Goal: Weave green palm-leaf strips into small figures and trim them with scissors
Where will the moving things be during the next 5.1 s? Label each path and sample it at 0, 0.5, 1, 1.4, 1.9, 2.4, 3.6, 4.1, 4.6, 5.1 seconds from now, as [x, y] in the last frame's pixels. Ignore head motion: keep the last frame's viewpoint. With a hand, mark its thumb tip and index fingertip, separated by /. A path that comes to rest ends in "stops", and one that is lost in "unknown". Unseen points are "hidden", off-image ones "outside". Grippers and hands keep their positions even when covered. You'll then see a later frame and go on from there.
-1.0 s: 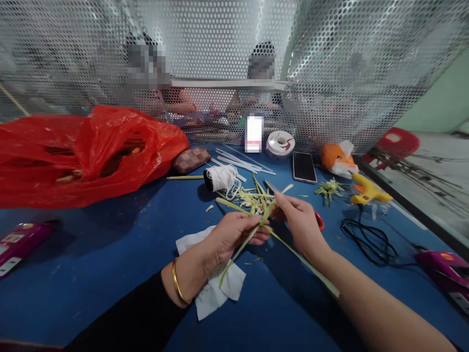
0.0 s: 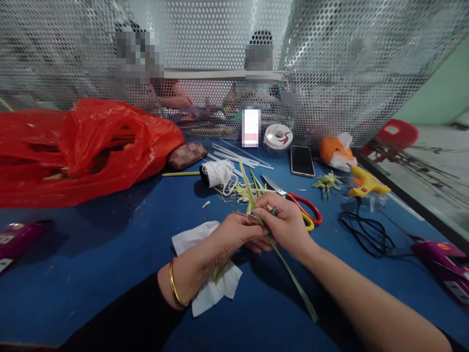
partly woven green palm-leaf figure with long strips: [257, 217] [245, 199] [247, 198] [257, 209] [258, 209] [251, 197] [237, 200] [239, 192] [248, 198] [258, 211]
left hand: [268, 234]/[273, 237] [247, 195]/[246, 195] [249, 195]/[249, 197] [260, 202]/[265, 213] [259, 214]/[262, 216] [248, 200]/[251, 195] [243, 195]/[240, 193] [236, 189]/[243, 194] [250, 196]/[249, 195] [264, 212]/[261, 213]
right hand: [257, 207]/[258, 214] [253, 208]/[260, 221] [255, 200]/[249, 203] [264, 195]/[264, 200] [270, 191]/[269, 190] [270, 188]/[266, 190] [239, 240]/[247, 246] [245, 227]/[252, 242] [254, 210]/[253, 216] [260, 200]/[265, 207]

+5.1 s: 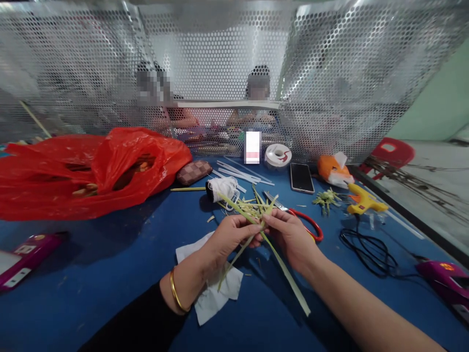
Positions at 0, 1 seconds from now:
left hand: [267, 226]/[264, 228] [262, 227]/[261, 217]
right hand: [262, 215]/[268, 222] [272, 212]/[279, 223]

